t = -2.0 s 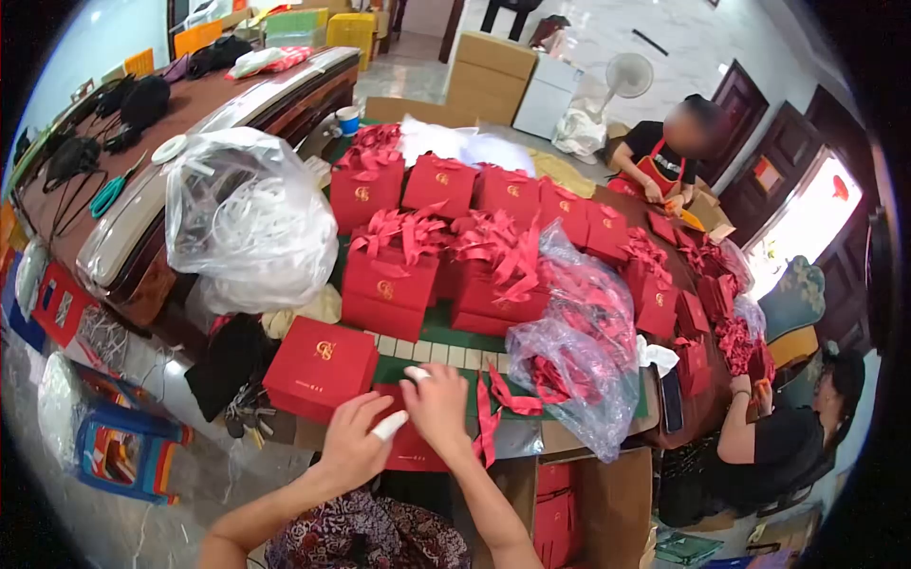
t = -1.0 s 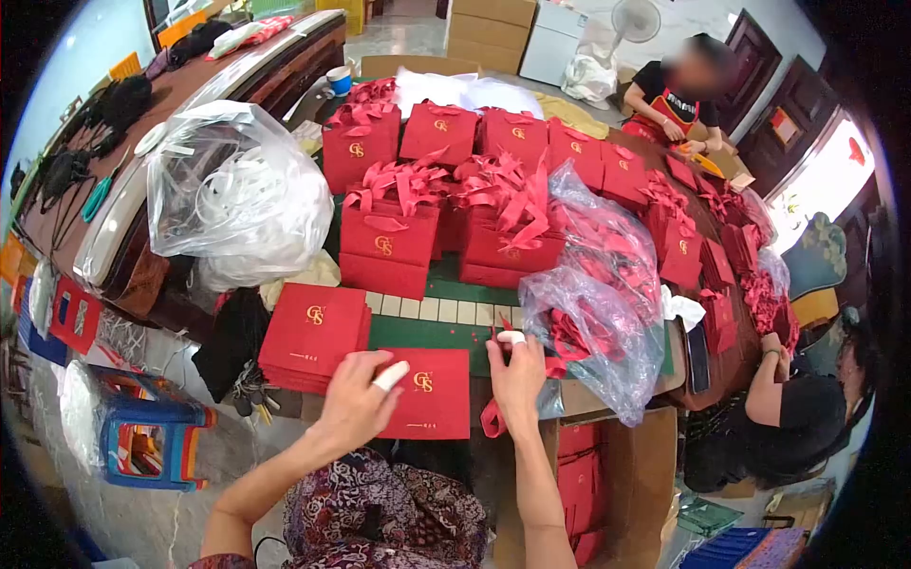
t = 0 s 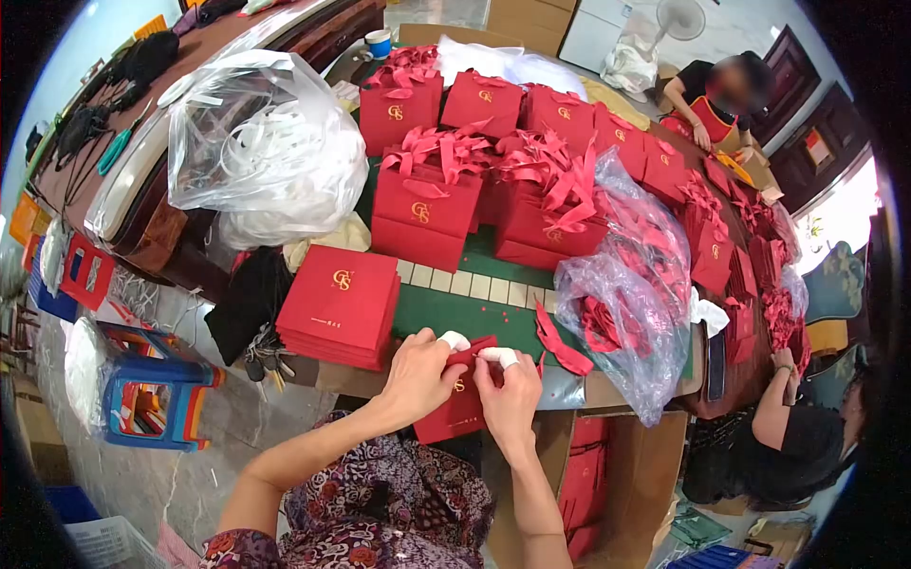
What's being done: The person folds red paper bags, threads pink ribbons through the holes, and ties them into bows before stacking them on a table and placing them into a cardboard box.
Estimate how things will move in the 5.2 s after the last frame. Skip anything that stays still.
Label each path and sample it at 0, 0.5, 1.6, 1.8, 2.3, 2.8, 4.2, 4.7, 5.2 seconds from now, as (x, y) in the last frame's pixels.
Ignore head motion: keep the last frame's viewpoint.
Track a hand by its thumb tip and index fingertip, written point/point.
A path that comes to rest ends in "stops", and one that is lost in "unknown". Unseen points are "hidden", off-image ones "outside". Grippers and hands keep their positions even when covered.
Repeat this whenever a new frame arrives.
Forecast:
red paper gift bag: (453, 398) (452, 410) (431, 423) (430, 425) (439, 428) (451, 405) (441, 376) stops
pink satin ribbon: (491, 370) (528, 379) (478, 437) (474, 440) (471, 428) (470, 389) (462, 392) (473, 377) (480, 372)
left hand: (460, 368)/(459, 345) (453, 381)/(460, 360) (442, 417)/(450, 410) (437, 423)/(449, 417) (440, 424)/(439, 417) (454, 382)/(452, 370) (434, 422)/(441, 412) (423, 418)/(428, 403) (423, 410)/(422, 395)
right hand: (480, 361)/(487, 357) (472, 374)/(477, 369) (476, 400)/(472, 391) (471, 409)/(464, 399) (471, 370)/(471, 369) (478, 426)/(491, 401) (493, 359)/(501, 374) (464, 417)/(481, 386) (435, 420)/(432, 407)

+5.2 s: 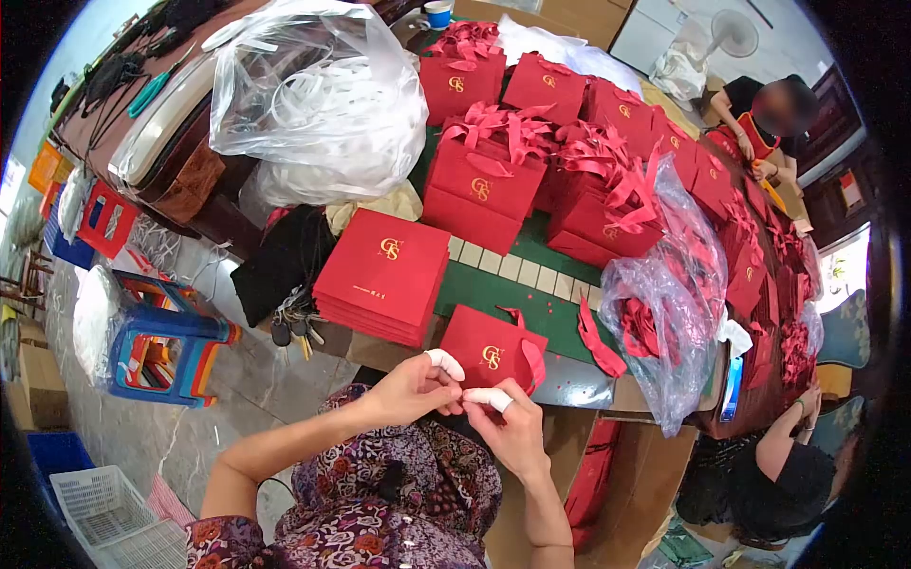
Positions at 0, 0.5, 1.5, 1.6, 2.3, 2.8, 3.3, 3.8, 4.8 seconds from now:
red paper gift bag: (487, 358) (494, 373) (491, 384) (492, 384) (488, 394) (486, 397) (482, 406) (471, 413) (504, 391)
pink satin ribbon: (530, 363) (548, 366) (544, 364) (546, 368) (517, 366) (516, 410) (508, 400) (499, 406) (540, 369)
left hand: (461, 395)/(461, 379) (465, 388)/(475, 351) (477, 355)/(479, 346) (477, 354)/(478, 345) (484, 373)/(481, 352) (475, 384)/(485, 373) (490, 360)/(477, 344) (498, 344)/(478, 336) (492, 384)/(485, 328)
right hand: (471, 407)/(471, 393) (502, 356)/(507, 346) (490, 363)/(500, 354) (487, 364)/(498, 354) (511, 360)/(513, 353) (497, 366)/(497, 363) (511, 320)/(506, 321) (515, 352)/(526, 352) (561, 350)/(555, 347)

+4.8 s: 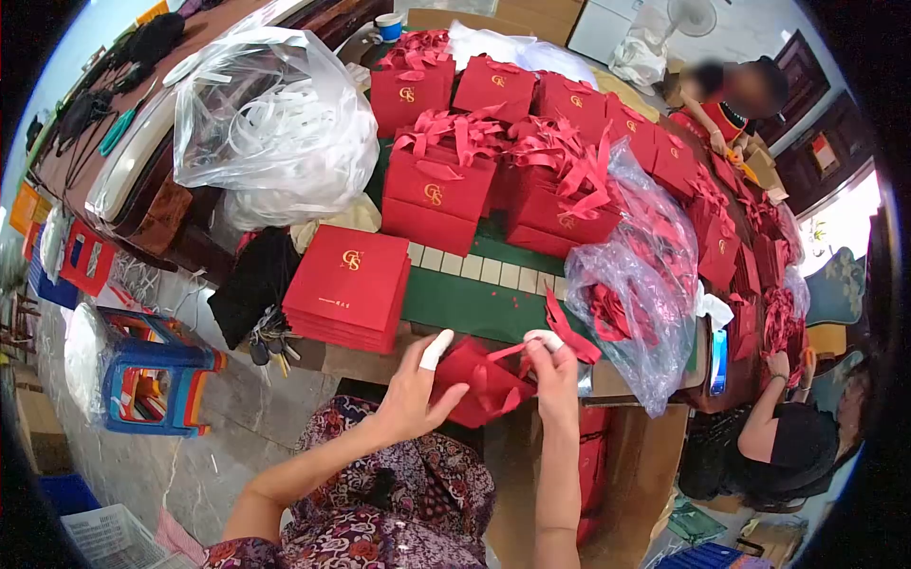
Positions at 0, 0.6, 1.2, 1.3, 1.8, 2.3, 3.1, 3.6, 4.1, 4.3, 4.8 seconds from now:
red paper gift bag: (473, 387) (452, 413) (452, 370) (445, 365) (446, 369) (457, 379) (453, 385) (468, 387) (464, 394) (467, 395) (462, 387)
pink satin ribbon: (510, 363) (501, 334) (459, 311) stops
pink satin ribbon: (571, 334) (571, 334) (571, 334) (571, 334) (572, 327) (571, 329) (549, 334) (547, 332) (553, 330) (559, 322) (550, 328)
left hand: (462, 382)/(446, 327) (433, 425)/(422, 375) (472, 439)/(468, 368) (481, 438)/(474, 370) (466, 375)/(475, 338) (460, 362)/(464, 334) (464, 358)/(466, 339) (464, 364)/(476, 350) (479, 363)/(480, 348) (489, 366)/(482, 350) (474, 392)/(480, 385)
right hand: (528, 342)/(522, 339) (522, 315)/(527, 300) (490, 342)/(470, 328) (493, 343)/(477, 338) (545, 321)/(554, 314) (543, 320)/(549, 316) (487, 357)/(493, 351) (483, 357)/(491, 353) (489, 363)/(494, 356) (510, 357)/(509, 347) (491, 374)/(487, 365)

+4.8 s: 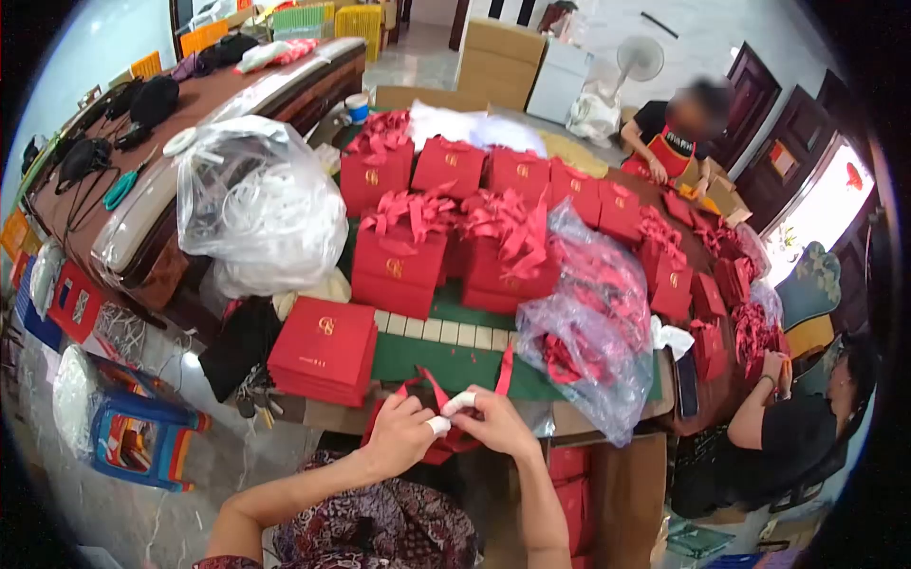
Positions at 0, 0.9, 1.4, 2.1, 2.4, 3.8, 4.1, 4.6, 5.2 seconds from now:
red paper gift bag: (427, 431) (427, 436) (424, 429) (426, 429) (425, 430) (446, 415) (438, 429) (436, 441) (437, 443)
pink satin ribbon: (504, 376) (469, 417) (480, 400) (452, 389) (455, 393) (473, 399) (468, 400) (435, 451) (445, 432)
left hand: (439, 435)/(443, 429) (439, 427)/(437, 419) (441, 397)/(435, 388) (402, 416)/(402, 395) (402, 413)/(404, 400) (413, 407)/(416, 400) (415, 416)/(419, 402) (420, 433)/(426, 418) (429, 412)/(419, 399)
right hand: (452, 418)/(448, 411) (481, 377)/(482, 378) (511, 367)/(519, 365) (429, 411)/(432, 404) (423, 415)/(429, 411) (426, 410)/(437, 406) (425, 416)/(433, 408) (434, 409)/(440, 409) (438, 382)/(434, 385)

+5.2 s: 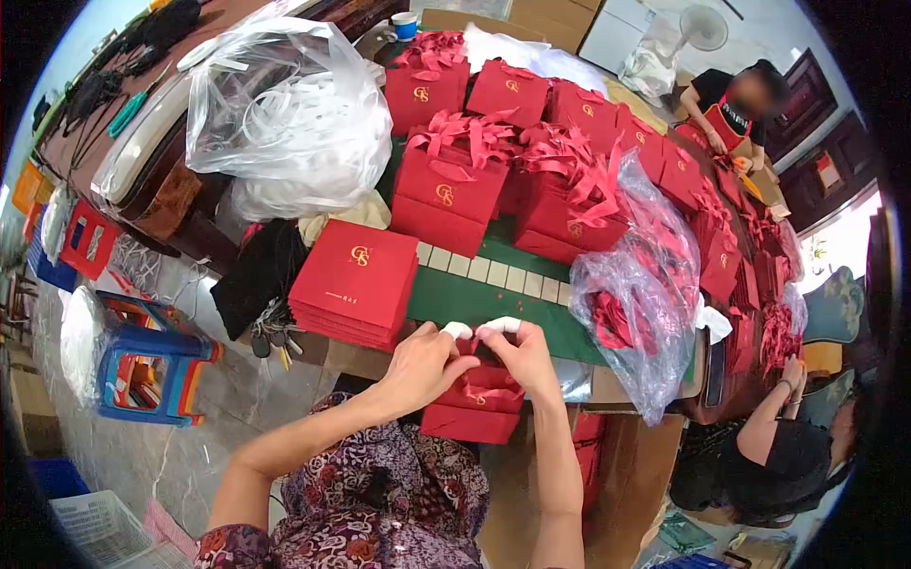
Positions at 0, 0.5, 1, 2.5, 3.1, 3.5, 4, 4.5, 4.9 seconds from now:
red paper gift bag: (474, 401) (473, 399) (476, 398) (441, 199) (430, 201) stops
red paper gift bag: (354, 270) (354, 270) (354, 270) (354, 270) (406, 296) (493, 334) stops
pink satin ribbon: (487, 391) (488, 391) (487, 392) (455, 171) hidden hidden hidden hidden hidden
pink satin ribbon: hidden hidden hidden hidden hidden hidden (580, 336) (549, 356) (535, 371)
left hand: (470, 365)/(459, 349) (476, 345)/(465, 339) (481, 352)/(471, 348) (420, 192)/(398, 168) (408, 197)/(387, 171) (414, 216)/(397, 162) (497, 352)/(502, 339) (533, 336)/(531, 329) (528, 345)/(528, 327)
right hand: (483, 331)/(477, 334) (500, 331)/(508, 327) (489, 343)/(489, 337) (453, 324)/(454, 315) (444, 314)/(454, 300) (551, 359)/(570, 347) (558, 361)/(563, 355) (510, 395)/(513, 386) (576, 352)/(578, 363)

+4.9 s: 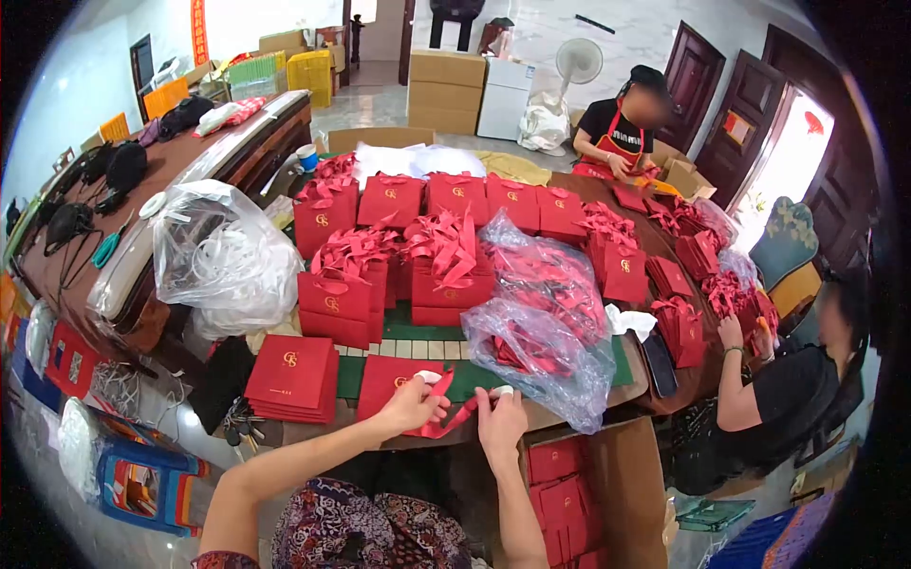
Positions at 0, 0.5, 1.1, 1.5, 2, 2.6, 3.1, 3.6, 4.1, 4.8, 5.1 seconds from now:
red paper gift bag: (396, 391) (407, 398) (402, 406) (393, 410) (417, 412) (417, 402) (424, 412) (400, 426) (398, 420) (413, 391) (404, 387)
pink satin ribbon: (453, 417) (491, 445) hidden hidden hidden hidden hidden (418, 461) (428, 409) (461, 412) (435, 395)
left hand: (437, 396)/(438, 383) (416, 386)/(414, 359) (415, 386)/(413, 365) (405, 385)/(408, 374) (406, 397)/(416, 380) (414, 374)/(415, 376) (426, 390)/(420, 378) (413, 418)/(412, 415) (420, 401)/(415, 390) (422, 370)/(416, 347) (427, 443)/(438, 435)
right hand: (484, 392)/(492, 401) (487, 410)/(493, 405) (429, 385)/(432, 380) (425, 391)/(428, 386) (425, 386)/(433, 388) (427, 374)/(430, 368) (429, 373)/(432, 373) (426, 409)/(423, 404) (448, 375)/(453, 367) (469, 430)/(469, 424) (431, 404)/(431, 394)

